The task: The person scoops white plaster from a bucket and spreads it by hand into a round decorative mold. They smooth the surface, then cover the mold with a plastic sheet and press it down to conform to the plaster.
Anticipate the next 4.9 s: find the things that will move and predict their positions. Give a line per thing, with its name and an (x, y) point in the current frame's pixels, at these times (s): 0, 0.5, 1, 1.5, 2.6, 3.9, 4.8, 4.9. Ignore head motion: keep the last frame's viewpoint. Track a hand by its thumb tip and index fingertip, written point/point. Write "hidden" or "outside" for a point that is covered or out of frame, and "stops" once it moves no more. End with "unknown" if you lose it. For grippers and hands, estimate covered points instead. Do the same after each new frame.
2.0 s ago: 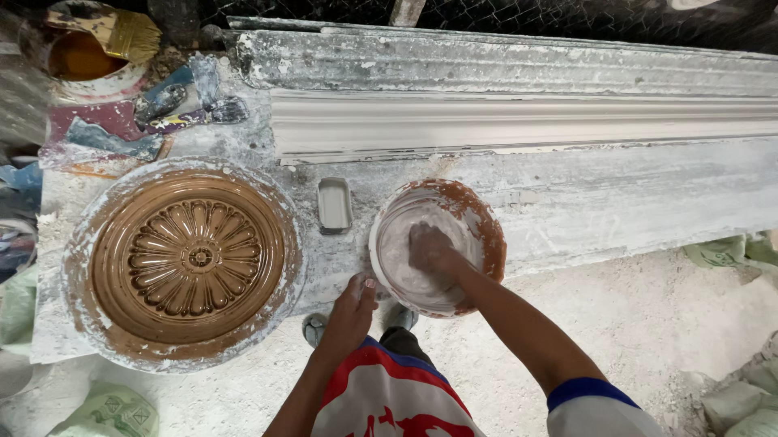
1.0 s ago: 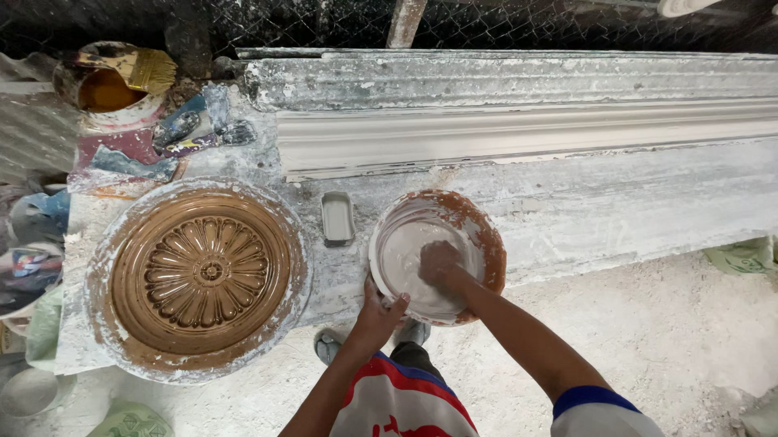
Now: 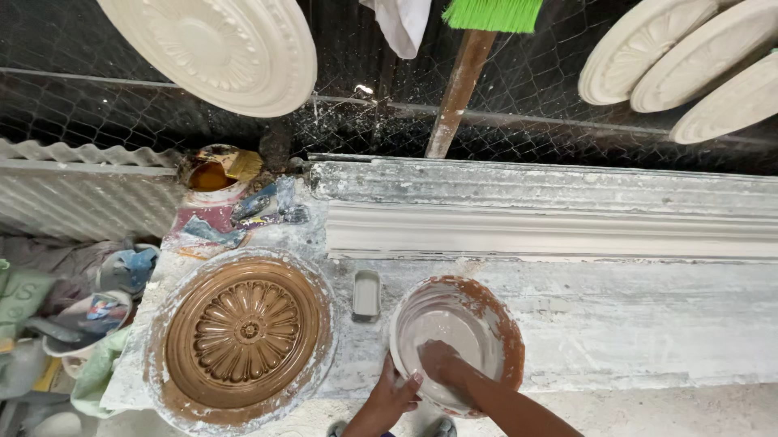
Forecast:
orange plaster bucket: (456, 346) (451, 343) (460, 355) (457, 358) (448, 359) (433, 352) (447, 361) (451, 361)
left hand: (418, 376)/(395, 347) (413, 376)/(392, 347) (418, 383)/(391, 358) (417, 385)/(395, 355) (415, 385)/(394, 352) (416, 332)/(415, 323) (418, 329)/(419, 322) (422, 327)/(425, 318)
right hand: (424, 362)/(424, 356) (444, 359)/(444, 350) (440, 364)/(442, 351) (437, 375)/(438, 366) (444, 377)/(443, 375) (433, 373)/(431, 371) (429, 370)/(427, 367) (436, 378)/(435, 378)

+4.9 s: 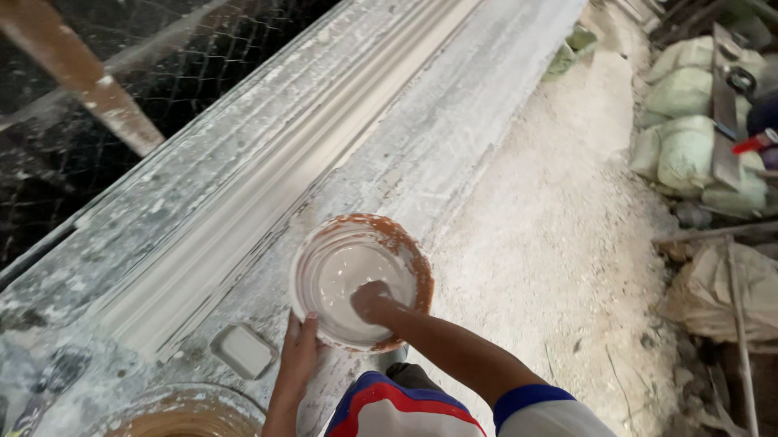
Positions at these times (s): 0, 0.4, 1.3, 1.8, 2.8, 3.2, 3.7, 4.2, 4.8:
orange plaster bucket: (361, 283) (370, 278) (371, 289) (374, 284) (361, 313) stops
left hand: (311, 313)/(307, 296) (319, 321)/(310, 301) (332, 355)/(324, 338) (340, 352)/(331, 335) (339, 399)/(333, 378) (344, 395)/(314, 386) (263, 378)/(235, 384) (245, 396)/(242, 391) (255, 399)/(232, 397)
right hand: (364, 306)/(363, 305) (355, 292)/(356, 287) (383, 307)/(377, 299) (364, 302)/(365, 299) (371, 324)/(369, 320) (355, 323)/(352, 319) (366, 327)/(352, 325) (378, 318)/(373, 314) (360, 326)/(357, 323)

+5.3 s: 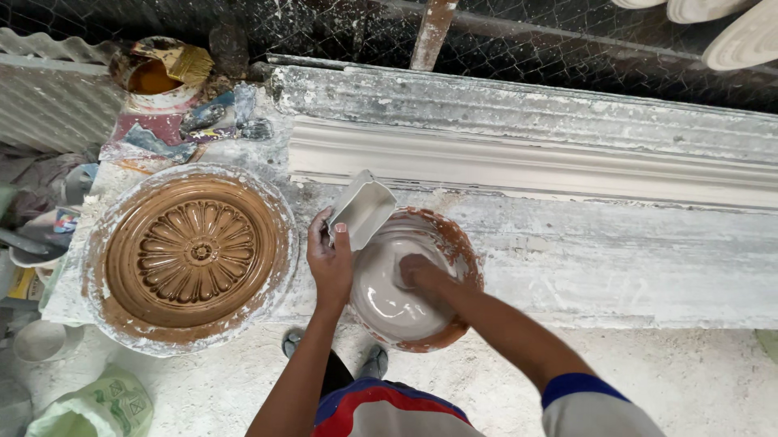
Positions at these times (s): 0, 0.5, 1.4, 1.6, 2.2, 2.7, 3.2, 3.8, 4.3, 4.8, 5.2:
small rectangular plastic scoop: (362, 212) (361, 213) (370, 214) (370, 211) (370, 212) (373, 214) (380, 217) (382, 222) (379, 223) stops
left hand: (341, 228)/(332, 210) (340, 228)/(329, 210) (351, 228)/(340, 210) (351, 227)/(341, 208) (349, 226)/(340, 208) (352, 227)/(343, 208) (357, 228)/(350, 209) (355, 229)/(349, 209) (353, 231)/(344, 211) stops
right hand: (407, 283)/(408, 280) (387, 297)/(389, 295) (412, 282)/(412, 278) (395, 282)/(395, 278) (393, 284)/(392, 277) (407, 303)/(408, 297) (386, 297)/(386, 294) (379, 288)/(380, 288) (393, 274)/(396, 276) (388, 275)/(390, 275) (404, 304)/(406, 305)

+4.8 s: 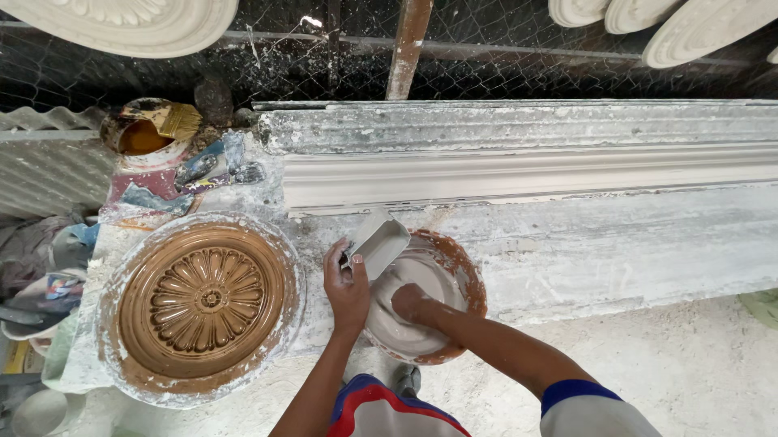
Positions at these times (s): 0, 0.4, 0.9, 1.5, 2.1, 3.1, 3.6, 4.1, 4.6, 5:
orange plaster bucket: (421, 296) (421, 296) (421, 296) (421, 296) (421, 296) (421, 296) (421, 296) (415, 288) (400, 276) (397, 271)
small rectangular plastic scoop: (378, 245) (377, 243) (377, 245) (378, 245) (377, 245) (376, 244) (385, 246) (422, 280) (416, 272) (400, 278)
left hand: (359, 258)/(348, 241) (357, 256)/(346, 240) (355, 257)/(344, 240) (356, 257)/(345, 240) (355, 256)/(345, 241) (354, 255)/(345, 239) (365, 258)/(353, 241) (415, 289)/(405, 263) (402, 286)/(407, 273) (398, 294)/(377, 276)
right hand: (394, 296)/(396, 296) (414, 323)/(416, 323) (396, 298)/(396, 299) (402, 292)/(403, 291) (403, 281)/(404, 279) (406, 268)/(408, 265) (453, 273)/(450, 271) (468, 319)/(466, 305) (460, 310)/(459, 287) (459, 300)/(455, 276)

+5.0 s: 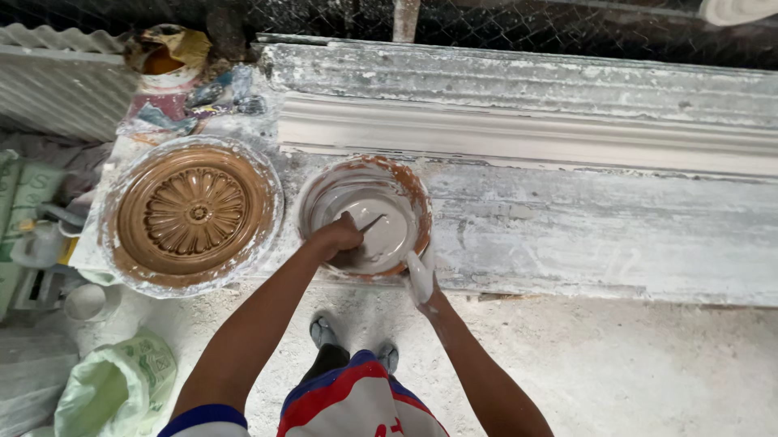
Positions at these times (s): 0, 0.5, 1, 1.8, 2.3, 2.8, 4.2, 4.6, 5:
orange plaster bucket: (365, 218) (357, 200) (335, 207) stops
small rectangular plastic scoop: (366, 226) (369, 200) (261, 188) (104, 190) (124, 173) (167, 173) (67, 170) (110, 187) (113, 186)
left hand: (359, 239)/(347, 221) (349, 203)/(355, 203) (230, 204)/(242, 189) (79, 200)/(86, 193) (107, 184)/(104, 172) (155, 184)/(155, 167) (68, 200)/(62, 176) (117, 221)/(117, 197) (112, 208)/(106, 187)
right hand: (405, 251)/(412, 230) (411, 222)/(419, 200) (398, 215)/(414, 188) (237, 240)/(240, 236) (255, 239)/(256, 234) (256, 237)/(258, 234) (223, 248)/(225, 246) (226, 245)/(230, 244) (216, 241)/(224, 238)

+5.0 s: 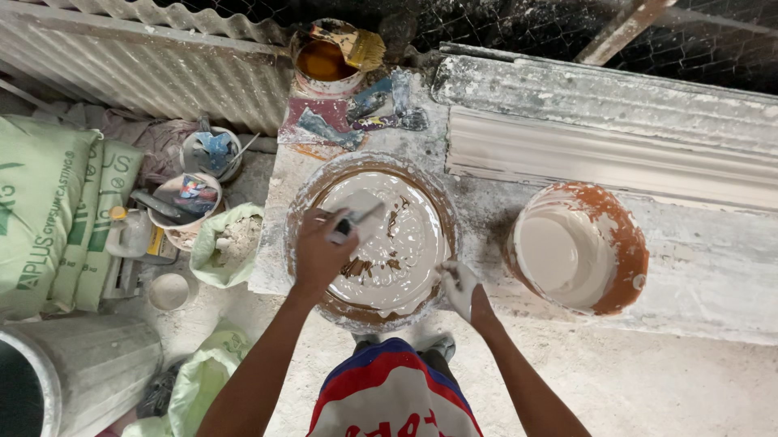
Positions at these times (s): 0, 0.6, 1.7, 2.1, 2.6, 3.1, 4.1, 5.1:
small rectangular plastic scoop: (359, 215) (293, 228) (282, 232) (279, 228) (291, 222) (280, 223) (275, 215) (274, 217)
left hand: (360, 240)/(348, 215) (274, 250)/(266, 235) (267, 253)/(259, 241) (262, 251)/(258, 239) (270, 242)/(269, 231) (261, 246)/(264, 236) (256, 239)/(255, 227) (256, 241)/(257, 232)
right hand: (443, 273)/(440, 267) (366, 274)/(368, 266) (374, 259)/(377, 226) (338, 252)/(342, 226) (334, 212)/(357, 200) (347, 308)/(340, 278) (414, 228)/(433, 200) (402, 255)/(421, 223)

